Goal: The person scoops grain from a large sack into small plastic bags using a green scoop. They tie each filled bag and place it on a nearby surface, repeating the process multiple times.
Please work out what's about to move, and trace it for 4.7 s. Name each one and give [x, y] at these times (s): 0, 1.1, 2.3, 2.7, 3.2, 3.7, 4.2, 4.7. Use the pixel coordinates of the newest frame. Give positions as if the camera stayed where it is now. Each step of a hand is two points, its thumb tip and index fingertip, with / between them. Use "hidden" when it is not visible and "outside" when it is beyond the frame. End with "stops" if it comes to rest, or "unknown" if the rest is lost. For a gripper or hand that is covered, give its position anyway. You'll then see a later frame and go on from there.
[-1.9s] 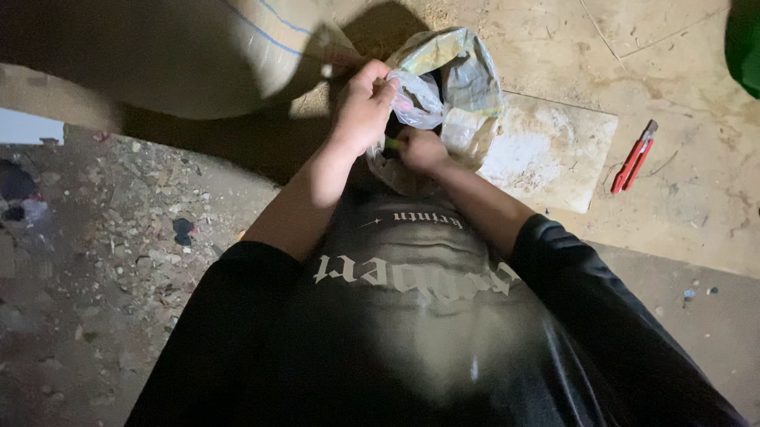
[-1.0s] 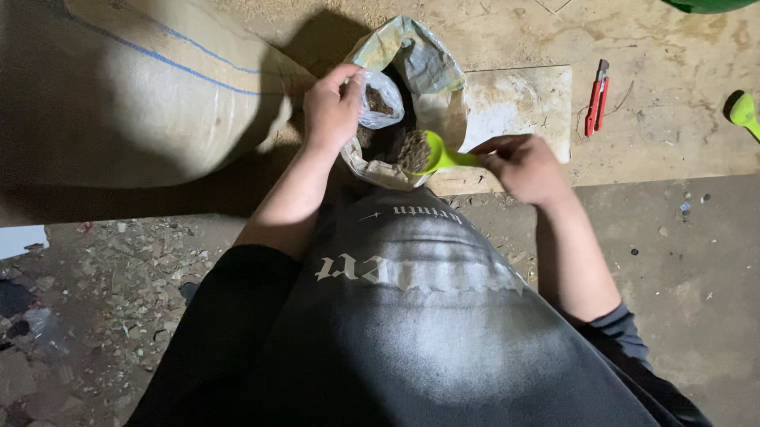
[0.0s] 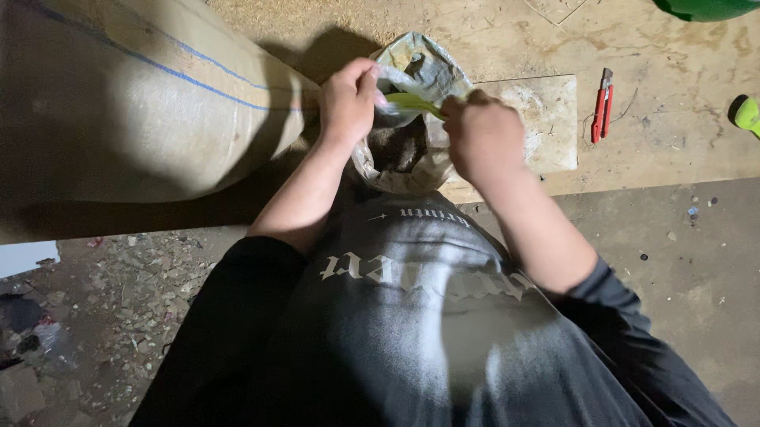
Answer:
green plastic scoop: [416, 103] hidden [458, 149] [447, 92] [425, 92] [467, 139] [391, 191] [391, 191]
small clear plastic bag of grain: [398, 95] [396, 102] [397, 101] [405, 109] [410, 89] [419, 78] [438, 80] [455, 73]
left hand: [375, 69]/[380, 65] [373, 72]/[379, 78] [378, 66]/[380, 68] [393, 72]/[397, 67] [393, 64]/[399, 56] [401, 41]/[406, 47] [426, 28]/[437, 37] [462, 91]/[456, 25]
right hand: [448, 115]/[445, 110] [398, 131]/[398, 125] [509, 152]/[503, 147] [486, 101]/[488, 96] [452, 109]/[464, 109] [492, 149]/[493, 141] [435, 132]/[487, 60] [470, 35]/[471, 31]

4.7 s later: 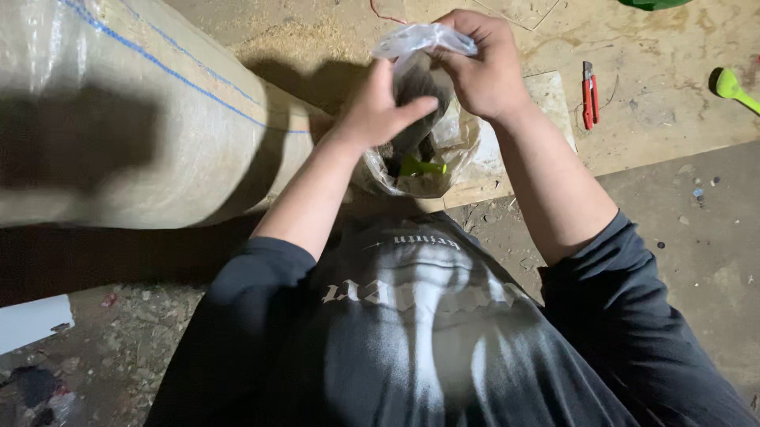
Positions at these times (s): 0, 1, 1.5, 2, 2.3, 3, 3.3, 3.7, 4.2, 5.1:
small clear plastic bag of grain: [419, 83] [421, 106] [424, 126] [415, 141] [423, 135] [422, 149] [425, 143] [415, 104] [422, 153] [407, 169]
left hand: [429, 98]/[413, 40] [454, 74]/[456, 65] [443, 75]/[439, 91] [446, 101]/[446, 110] [450, 99]/[451, 113] [443, 104]/[451, 113] [424, 83]/[438, 54] [422, 97]/[436, 83] [423, 119]/[425, 72] [404, 138]/[425, 107]
right hand: [427, 47]/[427, 43] outside/[516, 5] outside [464, 85]/[481, 75] [467, 67]/[471, 58] [464, 57]/[474, 49] [450, 91]/[461, 85] [440, 98]/[452, 111] [434, 140]/[429, 107] [412, 167]/[418, 143]

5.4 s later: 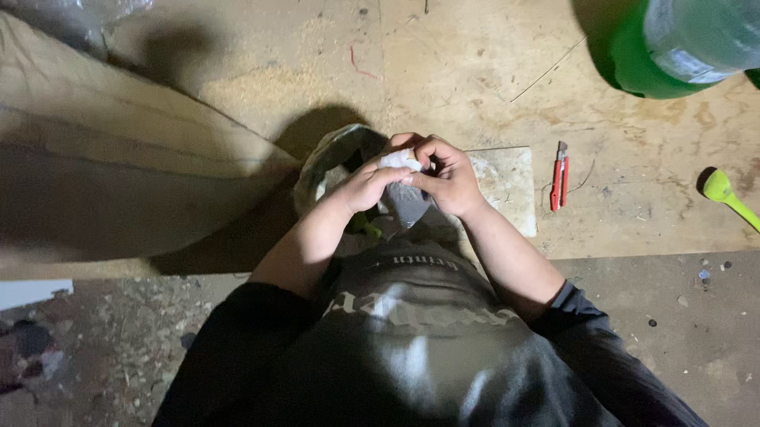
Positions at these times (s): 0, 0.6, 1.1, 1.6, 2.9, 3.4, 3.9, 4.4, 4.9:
small clear plastic bag of grain: [406, 198] [409, 198] [403, 194] [412, 196] [408, 184] [404, 184] [408, 186] [410, 182] [413, 171]
left hand: [405, 169]/[421, 149] [404, 162]/[414, 149] [396, 157]/[395, 134] [407, 176]/[409, 158] [408, 166]/[400, 154] [395, 159]/[395, 158] [395, 157]/[396, 159] [400, 149]/[398, 151] [415, 154]/[409, 140]
right hand: [405, 180]/[422, 167] [406, 173]/[419, 165] [408, 168]/[419, 161] [411, 160]/[414, 153] [415, 159]/[410, 163] [415, 155]/[416, 156] [409, 171]/[414, 156] [414, 159]/[429, 144] [428, 149]/[450, 142]

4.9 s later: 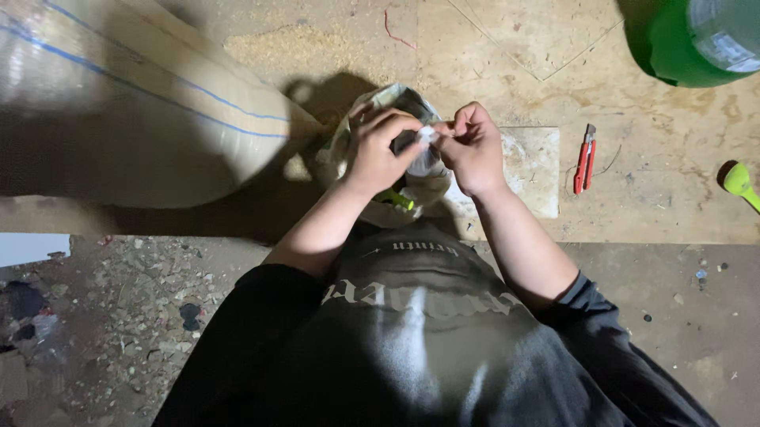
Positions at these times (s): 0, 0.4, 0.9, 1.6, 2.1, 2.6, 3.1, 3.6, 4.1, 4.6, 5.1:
small clear plastic bag of grain: [422, 158] [421, 158] [424, 151] [432, 156] [436, 162] [429, 160] [413, 156] [401, 152] [371, 167] [351, 175] [300, 187]
left hand: [424, 140]/[419, 126] [422, 133]/[424, 129] [413, 122]/[418, 122] [432, 144]/[433, 132] [441, 141]/[433, 130] [429, 124]/[422, 129] [419, 112]/[405, 121] [403, 110]/[395, 117] [363, 150]/[361, 159] [307, 165]/[306, 158] [326, 199]/[271, 161]
right hand: [437, 136]/[460, 129] [435, 138]/[436, 133] [438, 131]/[442, 127] [450, 143]/[469, 131] [449, 131]/[473, 131] [447, 133]/[454, 121] [419, 140]/[415, 123] [402, 124]/[388, 113] [364, 162]/[362, 155] [336, 169]/[326, 159] [285, 163]/[266, 128]

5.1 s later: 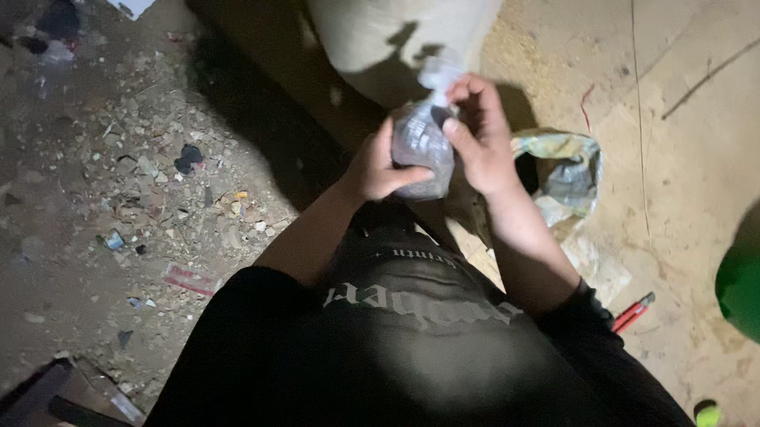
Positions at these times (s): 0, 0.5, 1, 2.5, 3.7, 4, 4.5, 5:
small clear plastic bag of grain: [423, 148] [327, 102] [279, 74] [186, 76] [307, 90] [330, 85] [351, 70] [433, 26]
left hand: [428, 176]/[419, 110] [366, 153]/[330, 106] [343, 156]/[312, 132] [268, 122]/[262, 106] [303, 121]/[295, 112] [308, 123]/[287, 98] [307, 122]/[276, 104] [363, 97]/[359, 82]
right hand: [442, 122]/[452, 87] [377, 142]/[378, 127] [348, 144]/[351, 121] [323, 136]/[321, 119] [343, 153]/[341, 146] [335, 152]/[338, 143] [335, 145]/[353, 143] [402, 144]/[419, 156]

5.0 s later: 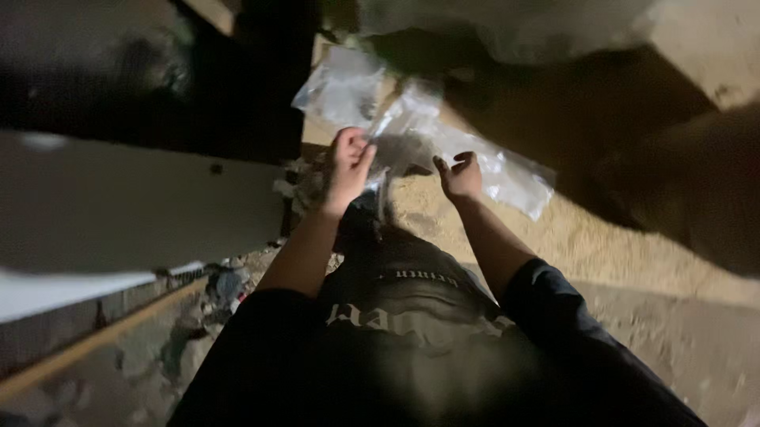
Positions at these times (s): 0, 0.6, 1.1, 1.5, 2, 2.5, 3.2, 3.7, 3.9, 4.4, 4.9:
empty clear plastic bag: [493, 168] [493, 168] [508, 145] [508, 146] [539, 147] [479, 126] [495, 166] [485, 146] [484, 143] [489, 155] [547, 184]
left hand: [373, 148]/[362, 135] [411, 142]/[400, 114] [484, 177]/[497, 137] [509, 166]/[506, 134] [494, 149]/[497, 150] [457, 135]/[468, 137] [490, 173]/[495, 152] [477, 148]/[488, 132] [477, 140]/[484, 139] [469, 159]/[492, 139] [542, 178]/[557, 162]
right hand: [435, 160]/[460, 160] [465, 171]/[479, 172] [494, 153]/[494, 144] [525, 157]/[527, 154] [516, 167]/[513, 169] [529, 165]/[523, 168] [532, 172]/[519, 151] [533, 158]/[534, 149] [525, 169]/[514, 148] [514, 183]/[524, 154] [566, 210]/[589, 196]

